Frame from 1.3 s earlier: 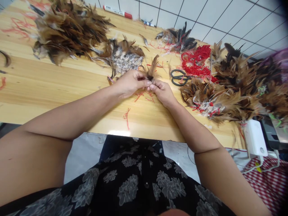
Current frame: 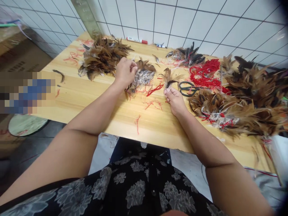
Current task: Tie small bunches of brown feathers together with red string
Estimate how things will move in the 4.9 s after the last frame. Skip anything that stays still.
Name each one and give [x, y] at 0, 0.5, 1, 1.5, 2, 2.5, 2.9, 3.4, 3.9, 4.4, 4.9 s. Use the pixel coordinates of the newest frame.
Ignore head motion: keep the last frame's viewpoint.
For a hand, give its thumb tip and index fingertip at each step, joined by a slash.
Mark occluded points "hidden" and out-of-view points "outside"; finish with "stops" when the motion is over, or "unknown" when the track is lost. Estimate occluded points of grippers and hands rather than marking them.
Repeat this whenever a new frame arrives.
small bunch of brown feathers: [169, 80] [170, 79] [170, 79] [167, 81] [169, 81] [171, 80] [170, 80] [171, 80] [165, 81] [165, 82] [162, 84]
left hand: [139, 70]/[136, 69] [136, 74]/[136, 72] [154, 74]/[146, 74] [167, 85]/[159, 82] [158, 78]/[154, 74] [134, 70]/[134, 71] [130, 71]/[131, 71] [155, 70]/[144, 73] [165, 89]/[158, 88] [165, 92]/[160, 90] [164, 92]/[158, 90]

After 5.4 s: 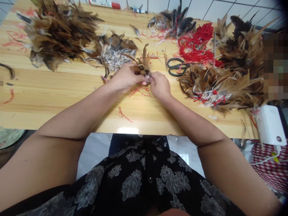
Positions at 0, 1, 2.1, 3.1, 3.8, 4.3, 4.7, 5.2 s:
small bunch of brown feathers: [144, 66] [140, 65] [141, 66] [139, 57] [141, 59] [142, 63] [151, 60] [153, 57]
left hand: [153, 76]/[144, 74] [148, 71]/[143, 70] [148, 78]/[141, 71] [152, 67]/[142, 65] [153, 67]/[143, 69] [153, 74]/[144, 69] [156, 74]/[144, 72] [153, 73]/[147, 72]
right hand: [147, 78]/[145, 80] [139, 76]/[143, 81] [137, 79]/[144, 83] [140, 71]/[145, 81] [137, 72]/[147, 80] [137, 76]/[146, 80] [142, 72]/[149, 81] [147, 68]/[153, 80]

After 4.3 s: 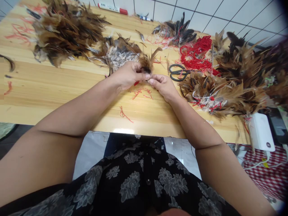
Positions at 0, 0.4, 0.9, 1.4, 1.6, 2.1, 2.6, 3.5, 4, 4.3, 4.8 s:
small bunch of brown feathers: [146, 66] [155, 64] [157, 62] [155, 66] [148, 63] [145, 61] [144, 61] [156, 67] [159, 63] stops
left hand: [155, 78]/[147, 72] [159, 78]/[148, 75] [155, 76]/[151, 75] [156, 79]/[151, 79] [158, 73]/[149, 74] [155, 68]/[148, 73] [157, 68]/[147, 71] [149, 73]/[146, 67] [97, 42]/[93, 44] [93, 48]/[98, 48] [86, 48]/[93, 51]
right hand: [141, 78]/[148, 83] [146, 75]/[151, 83] [152, 71]/[155, 83] [149, 75]/[153, 86] [147, 74]/[150, 85] [141, 73]/[150, 82] [143, 70]/[150, 81] [146, 76]/[153, 82] [149, 73]/[154, 80] [149, 74]/[154, 80] [148, 75]/[154, 82]

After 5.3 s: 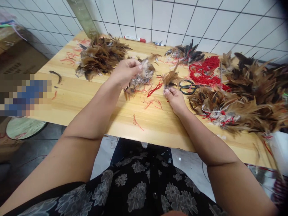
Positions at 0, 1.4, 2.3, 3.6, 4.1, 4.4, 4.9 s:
small bunch of brown feathers: [171, 80] [170, 78] [165, 81] [165, 83] [162, 83] [160, 82] [156, 79]
left hand: [145, 68]/[138, 71] [163, 89]/[162, 88] [159, 92]/[156, 89] [160, 91]/[157, 90] [164, 93]/[159, 91] [167, 92]/[159, 89] [166, 84]/[156, 87]

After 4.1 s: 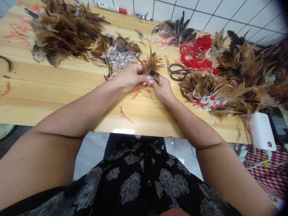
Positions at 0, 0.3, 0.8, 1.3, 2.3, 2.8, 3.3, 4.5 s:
small bunch of brown feathers: [151, 67] [148, 66] [143, 62] [143, 60] [151, 66] [159, 61] [159, 61] [154, 63]
left hand: [154, 79]/[148, 77] [157, 78]/[148, 75] [155, 69]/[144, 73] [156, 68]/[145, 73] [153, 80]/[151, 74] [120, 61]/[121, 62] [136, 63]/[133, 64] [148, 71]/[142, 71]
right hand: [144, 81]/[146, 84] [140, 79]/[145, 83] [139, 77]/[148, 83] [141, 74]/[147, 84] [145, 79]/[151, 84] [149, 70]/[154, 80] [149, 68]/[154, 80] [143, 73]/[148, 82]

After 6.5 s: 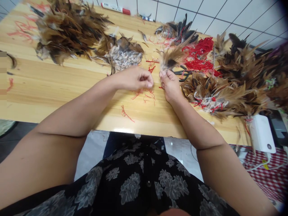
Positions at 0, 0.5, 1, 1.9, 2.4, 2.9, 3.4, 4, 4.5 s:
small bunch of brown feathers: [169, 61] [156, 66] [148, 64] [144, 59] [147, 61] [147, 61] [148, 61] [149, 65] [151, 67]
left hand: [149, 88]/[148, 87] [158, 78]/[150, 79] [159, 75]/[149, 74] [157, 68]/[147, 72] [157, 69]/[147, 73] [156, 68]/[148, 72] [157, 70]/[148, 74] [157, 76]/[148, 72] [156, 84]/[151, 79]
right hand: [157, 64]/[158, 78] [146, 78]/[149, 84] [144, 79]/[147, 85] [144, 77]/[147, 85] [143, 75]/[150, 85] [141, 77]/[150, 85] [143, 75]/[150, 86] [146, 79]/[147, 83] [146, 82]/[150, 87]

